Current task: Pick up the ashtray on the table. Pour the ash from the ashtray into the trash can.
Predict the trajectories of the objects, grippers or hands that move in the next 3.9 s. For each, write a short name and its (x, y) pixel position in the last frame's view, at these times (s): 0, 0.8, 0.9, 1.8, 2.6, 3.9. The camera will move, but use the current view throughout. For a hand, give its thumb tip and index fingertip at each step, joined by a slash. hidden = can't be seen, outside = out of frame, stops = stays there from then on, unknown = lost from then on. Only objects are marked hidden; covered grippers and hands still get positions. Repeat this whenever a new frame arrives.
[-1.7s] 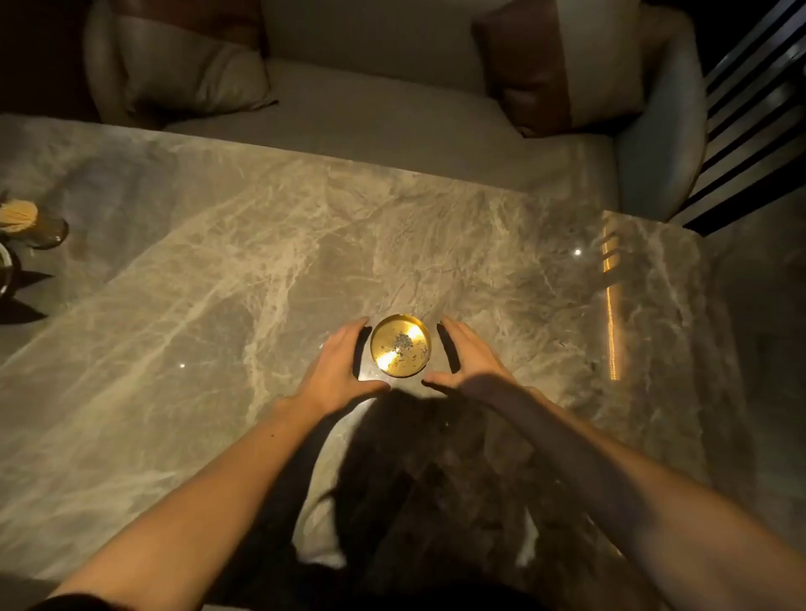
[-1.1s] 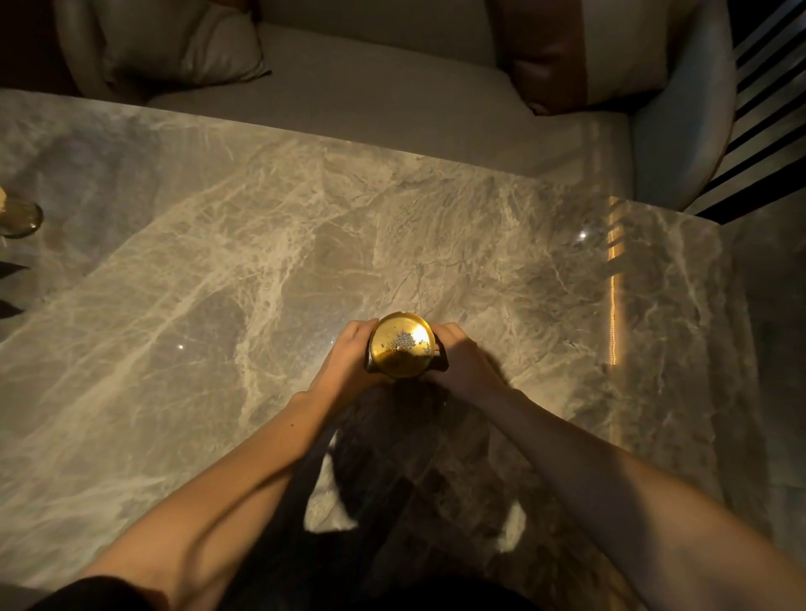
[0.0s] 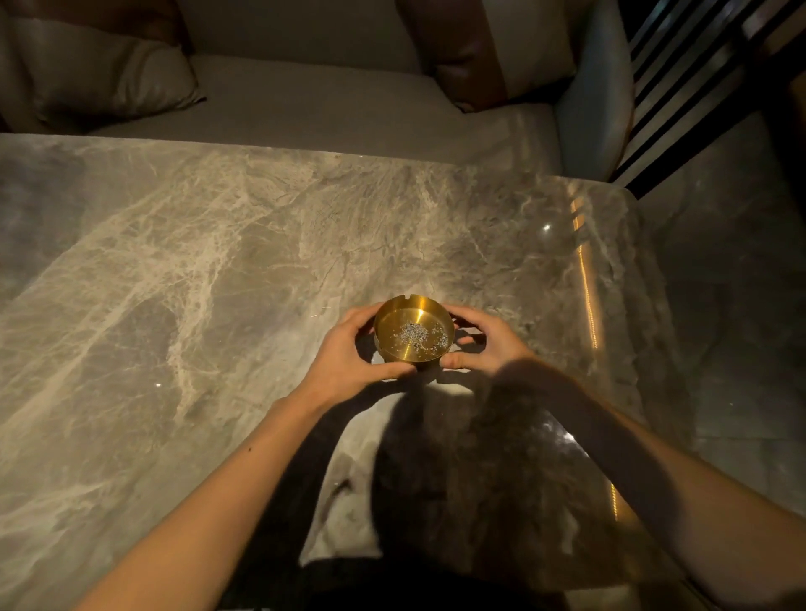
round gold metal ashtray: (413, 330) (702, 349) (716, 350) (776, 378) (689, 393) (619, 385)
left hand: (421, 375)/(401, 307) (730, 396)/(658, 325) (736, 395)/(670, 327) outside/(743, 356) (712, 403)/(667, 388) (626, 384)/(604, 391)
right hand: (443, 364)/(441, 309) (730, 381)/(708, 329) (738, 381)/(727, 334) (798, 393)/(772, 369) (708, 395)/(692, 383) (636, 397)/(631, 381)

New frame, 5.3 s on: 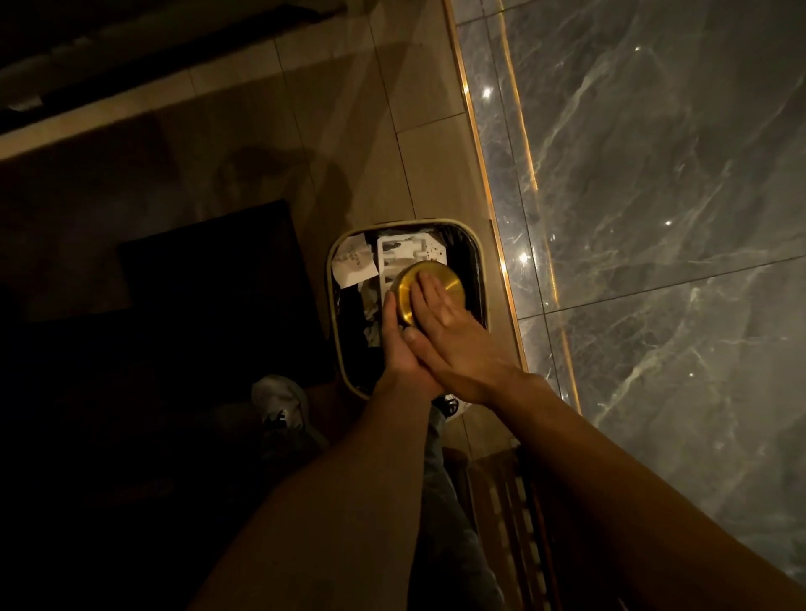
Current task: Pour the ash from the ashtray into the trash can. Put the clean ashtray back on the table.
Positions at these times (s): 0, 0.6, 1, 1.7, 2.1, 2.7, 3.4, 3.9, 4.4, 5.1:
round gold metal ashtray: (427, 294) (427, 297) (421, 304) (441, 308) (433, 317) (438, 321) (431, 327) (447, 324) (481, 381) hidden
left hand: (401, 286)/(445, 291) (404, 287)/(448, 300) (398, 294)/(443, 303) (417, 291)/(465, 329) (408, 296)/(457, 341) (417, 293)/(468, 353) (411, 298)/(454, 355) (423, 295)/(463, 350) (486, 358)/(456, 376) unknown
right hand: (409, 325)/(418, 272) (426, 318)/(443, 263) (411, 338)/(421, 280) (455, 289)/(460, 234) (450, 318)/(438, 261) (475, 321)/(419, 311) (482, 324)/(425, 310) (502, 323)/(465, 255) (510, 332)/(491, 356) unknown

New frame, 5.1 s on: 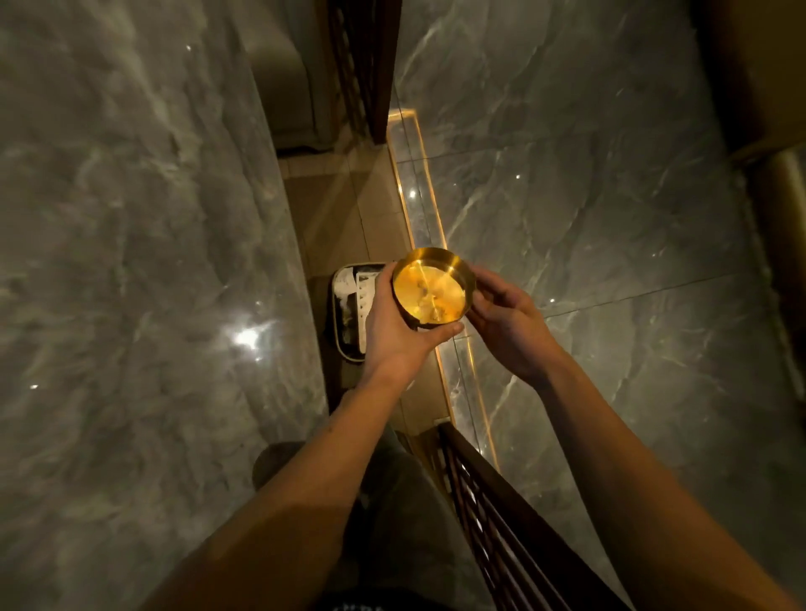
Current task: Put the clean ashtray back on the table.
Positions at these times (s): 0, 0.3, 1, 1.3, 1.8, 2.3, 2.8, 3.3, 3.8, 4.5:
round gold metal ashtray: (432, 287) (332, 266) outside outside outside outside outside outside outside outside
left hand: (458, 326)/(400, 262) (359, 333)/(285, 230) outside outside outside outside unknown
right hand: (467, 301)/(455, 271) (382, 303)/(379, 247) outside outside outside outside outside outside outside outside

